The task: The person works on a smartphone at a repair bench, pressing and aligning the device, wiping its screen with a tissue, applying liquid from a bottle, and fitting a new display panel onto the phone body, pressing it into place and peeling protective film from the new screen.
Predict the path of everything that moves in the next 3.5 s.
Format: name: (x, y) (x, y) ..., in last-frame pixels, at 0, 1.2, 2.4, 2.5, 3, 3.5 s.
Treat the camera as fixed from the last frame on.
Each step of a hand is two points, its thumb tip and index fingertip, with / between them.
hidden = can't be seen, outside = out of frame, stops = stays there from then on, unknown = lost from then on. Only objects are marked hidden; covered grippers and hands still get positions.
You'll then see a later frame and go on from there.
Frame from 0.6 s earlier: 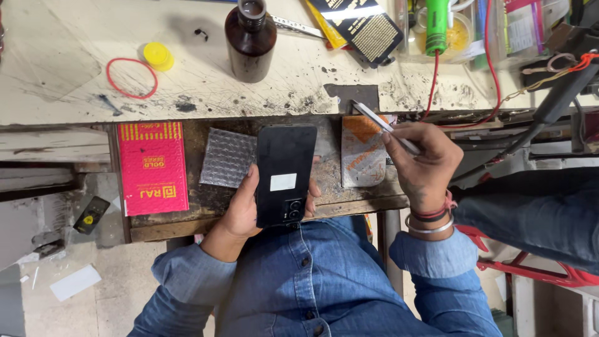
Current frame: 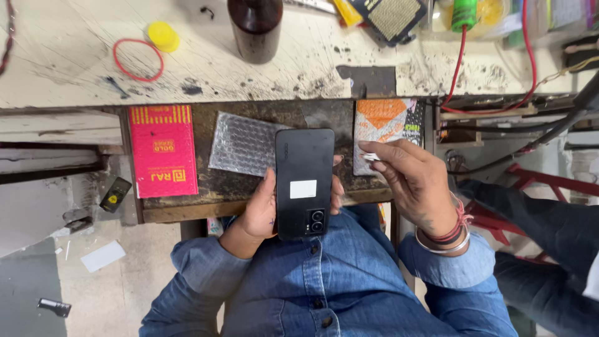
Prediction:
black smartphone with white sticker: (304, 183) (309, 202) (311, 207) (311, 207) (314, 210) (315, 210)
metal tweezers: (373, 158) (359, 162) (363, 173) (363, 171) (378, 169) (364, 173)
left hand: (267, 164)/(337, 159) (271, 177)/(314, 150) (282, 185)/(315, 157) (281, 186)/(316, 157) (285, 189)/(322, 162) (290, 188)/(323, 159)
right hand: (376, 162)/(366, 145) (351, 164)/(351, 150) (353, 182)/(343, 160) (353, 180)/(345, 161) (355, 170)/(353, 161) (360, 187)/(347, 162)

